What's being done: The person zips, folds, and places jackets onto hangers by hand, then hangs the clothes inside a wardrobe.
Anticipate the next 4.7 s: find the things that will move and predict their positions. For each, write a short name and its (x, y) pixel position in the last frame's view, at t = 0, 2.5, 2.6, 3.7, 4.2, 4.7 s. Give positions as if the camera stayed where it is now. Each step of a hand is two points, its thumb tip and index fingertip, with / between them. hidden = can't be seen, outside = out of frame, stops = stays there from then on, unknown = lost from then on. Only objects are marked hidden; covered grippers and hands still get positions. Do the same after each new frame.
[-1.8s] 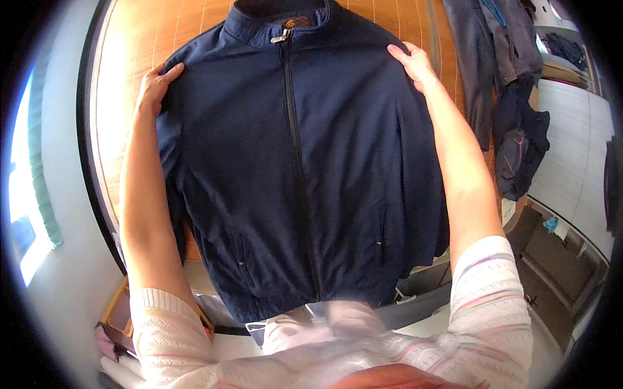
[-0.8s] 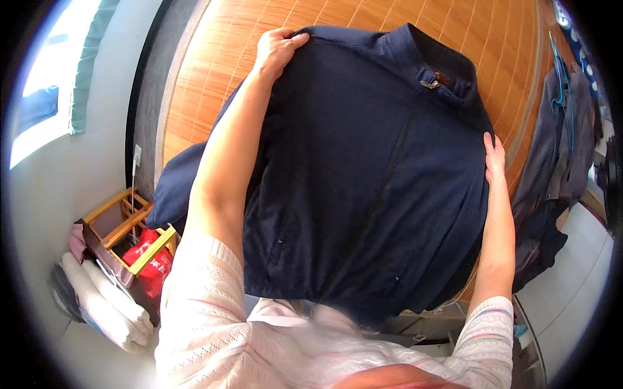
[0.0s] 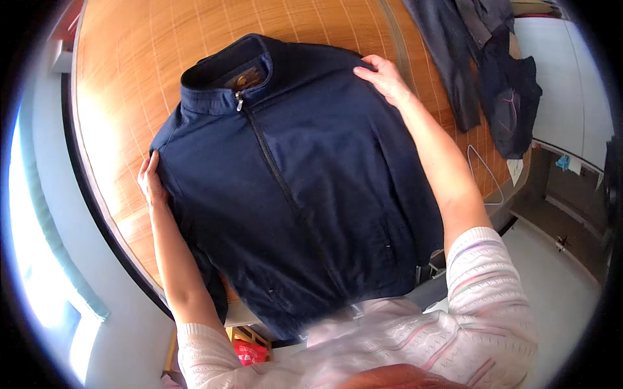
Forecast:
navy jacket with dark zipper: (287, 190) hidden (259, 218) (336, 254) (327, 254) (313, 262)

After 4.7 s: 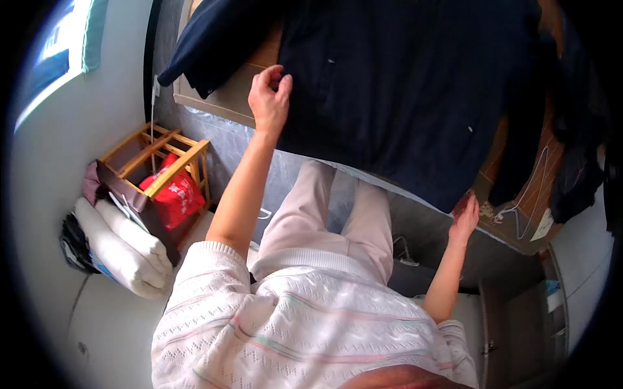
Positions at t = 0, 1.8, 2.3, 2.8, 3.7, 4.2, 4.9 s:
navy jacket with dark zipper: (399, 88) (411, 38) (404, 33) (396, 28) (423, 46) (421, 42) (419, 44)
left hand: (288, 77)/(280, 69) outside unknown
right hand: (474, 197)/(469, 192) (494, 109)/(497, 117) unknown

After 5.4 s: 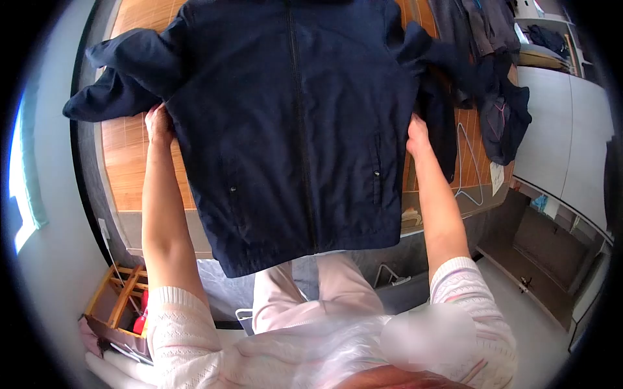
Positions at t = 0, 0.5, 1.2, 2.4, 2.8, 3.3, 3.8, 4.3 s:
navy jacket with dark zipper: (300, 126) (301, 121) (299, 124) (286, 218) (273, 287) (334, 363) outside outside
left hand: (167, 99)/(171, 96) (213, 202)/(211, 194) (223, 244)/(206, 234) (335, 364)/(340, 355) (222, 309)/(202, 297) outside unknown
right hand: (407, 105)/(398, 106) (390, 194)/(388, 193) (393, 208)/(399, 202) (278, 219)/(269, 201) (303, 387)/(285, 382) (401, 383)/(390, 384) unknown

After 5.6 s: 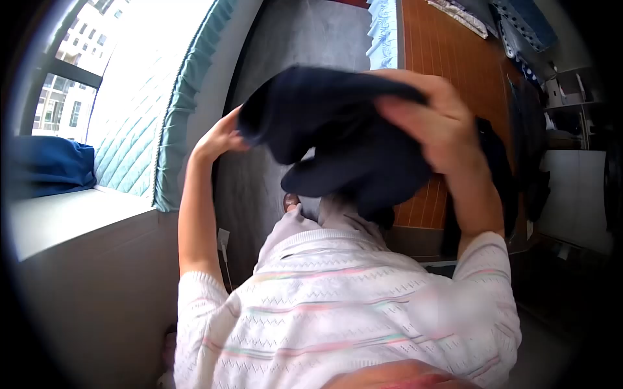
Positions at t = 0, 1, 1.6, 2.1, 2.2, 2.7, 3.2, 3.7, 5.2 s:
navy jacket with dark zipper: (346, 136) (407, 19) (432, 27) (422, 61) stops
dark navy jacket with silver zipper and chest badge: (492, 175) (492, 175) (492, 175) (492, 175) (492, 175) (492, 175) (492, 175) (482, 167) (471, 164)
left hand: (252, 146)/(251, 109) outside outside unknown
right hand: (379, 106)/(349, 89) (463, 10)/(467, 17) (511, 39)/(508, 45) unknown

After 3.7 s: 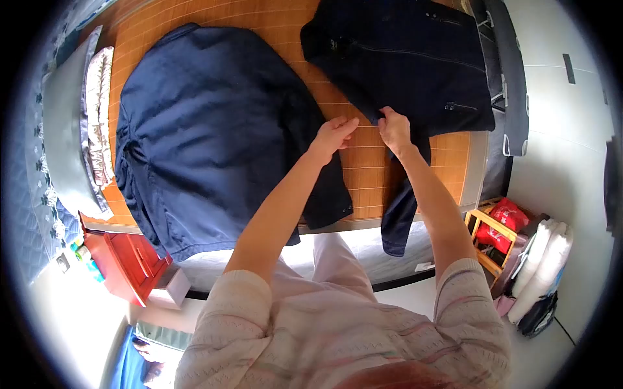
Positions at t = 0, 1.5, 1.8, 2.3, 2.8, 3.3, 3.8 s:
dark navy jacket with silver zipper and chest badge: (409, 63) (431, 126) (514, 225) (223, 370) (124, 311) (194, 143) (210, 136)
left hand: (354, 123)/(350, 125) (367, 265)/(370, 238) outside outside (68, 317)/(55, 291) (112, 105)/(115, 95) (136, 82)/(137, 77)
right hand: (382, 117)/(381, 109) (510, 79)/(500, 58) unknown

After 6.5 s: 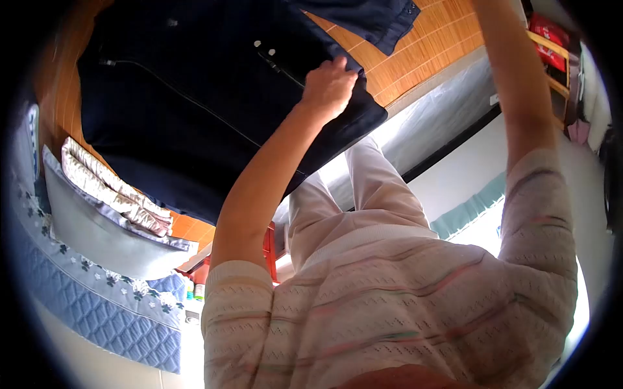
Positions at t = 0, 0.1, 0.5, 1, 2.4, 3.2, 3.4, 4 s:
dark navy jacket with silver zipper and chest badge: hidden (211, 100) (208, 105) (214, 114) (210, 145) (185, 203) (192, 211) (198, 201)

